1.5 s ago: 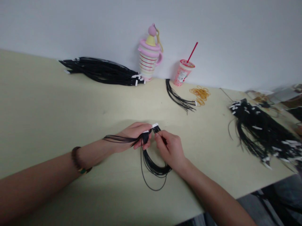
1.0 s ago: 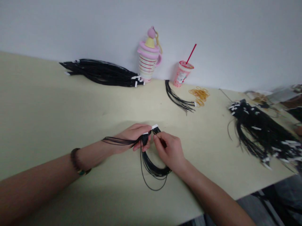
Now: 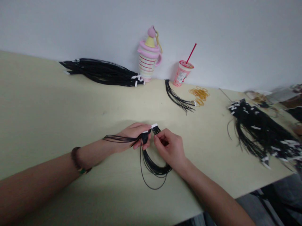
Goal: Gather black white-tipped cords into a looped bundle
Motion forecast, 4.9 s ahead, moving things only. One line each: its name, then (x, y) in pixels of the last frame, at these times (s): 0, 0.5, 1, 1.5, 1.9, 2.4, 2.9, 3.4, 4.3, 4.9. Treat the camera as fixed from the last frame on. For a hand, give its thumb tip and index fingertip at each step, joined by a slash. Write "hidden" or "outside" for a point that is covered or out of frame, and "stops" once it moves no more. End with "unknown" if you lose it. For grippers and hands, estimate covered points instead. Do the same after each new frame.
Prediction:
black cord bundle with white connectors: (151, 166) (151, 167) (151, 168) (151, 168) (151, 169) (152, 170) (151, 171) (151, 171) (152, 173) (152, 157)
left hand: (153, 126)/(151, 139) (153, 126)/(151, 140) (154, 128)/(149, 142) (154, 127)/(151, 141) (154, 127)/(151, 141) (155, 128)/(151, 143) (155, 129)/(151, 142) (156, 129)/(151, 143) (155, 132)/(152, 145) (149, 120)/(148, 133)

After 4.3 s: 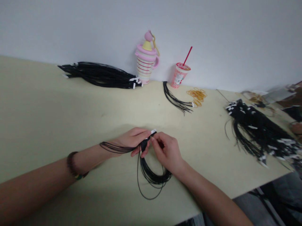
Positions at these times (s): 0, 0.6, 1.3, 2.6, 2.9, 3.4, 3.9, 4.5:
black cord bundle with white connectors: (150, 174) (151, 158) (143, 200) (48, 142) (147, 132) (158, 90) (160, 94) (208, 69)
left hand: (153, 133)/(150, 146) (147, 121)/(146, 134) (155, 143)/(148, 152) (109, 94)/(104, 74) (178, 64)/(158, 29) (170, 54)/(166, 62) (169, 63)/(168, 66) (165, 88)/(160, 91)
right hand: (154, 140)/(152, 144) (158, 140)/(160, 143) (159, 139)/(159, 133) (165, 171)/(153, 143) (164, 80)/(172, 99) (171, 54)/(171, 73) (168, 58)/(165, 66) outside/(301, 34)

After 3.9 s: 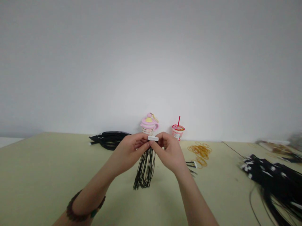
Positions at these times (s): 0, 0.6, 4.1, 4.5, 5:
black cord bundle with white connectors: (146, 166) (183, 142) hidden hidden hidden
black cord bundle with white connectors: hidden hidden (243, 168) (179, 217) (156, 215)
left hand: (152, 144)/(153, 144) (160, 152)/(156, 155) unknown
right hand: (152, 140)/(153, 142) (229, 124)/(217, 132) (241, 144)/(235, 140) (175, 172)/(170, 171) (163, 187)/(167, 166)

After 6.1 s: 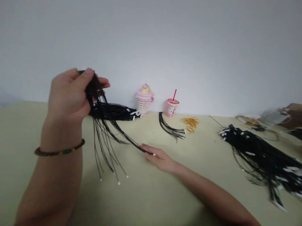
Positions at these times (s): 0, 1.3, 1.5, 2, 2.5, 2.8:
black cord bundle with white connectors: (106, 122) (137, 114) (136, 117) (142, 121) (151, 115) (154, 118)
left hand: (92, 71)/(94, 77) (118, 87)/(117, 93) (121, 91)/(120, 93) (132, 93)/(134, 93) (142, 102)/(142, 105) (146, 115)/(147, 114)
right hand: (146, 155)/(140, 148) (195, 128)/(186, 134) (182, 140)/(183, 146) (177, 152)/(173, 143) (186, 136)/(197, 135) (195, 134)/(206, 132)

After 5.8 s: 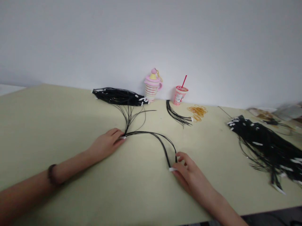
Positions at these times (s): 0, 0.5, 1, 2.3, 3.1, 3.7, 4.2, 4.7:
black cord bundle with white connectors: (141, 132) (160, 159) (159, 154) (160, 151) (162, 149) (164, 145) (165, 149) (165, 152)
left hand: (125, 141)/(126, 137) (168, 131)/(163, 131) (164, 133)/(158, 138) (161, 137)/(159, 140) (158, 128)/(158, 134) (147, 120)/(139, 125) (157, 145)/(163, 130) (156, 151)/(160, 150)
right hand: (178, 171)/(174, 169) (204, 175)/(194, 174) (174, 132)/(168, 136) (178, 135)/(171, 134) (182, 134)/(176, 137) (183, 131)/(180, 135) (181, 133)/(179, 136) unknown

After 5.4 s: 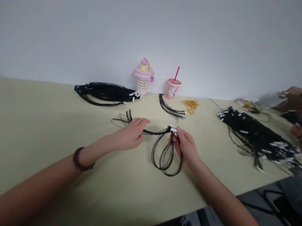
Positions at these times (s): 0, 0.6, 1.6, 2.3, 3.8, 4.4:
black cord bundle with white connectors: (161, 143) (162, 143) (156, 152) (153, 152) (150, 165) (147, 164)
left hand: (140, 135)/(149, 124) (152, 140)/(155, 139) (140, 142)/(145, 140) (145, 130)/(143, 132) (158, 149)/(164, 145) (162, 152)/(164, 150)
right hand: (177, 128)/(172, 133) (176, 130)/(169, 132) (167, 134)/(165, 141) (169, 133)/(167, 141) (166, 141)/(156, 146) (161, 139)/(160, 142)

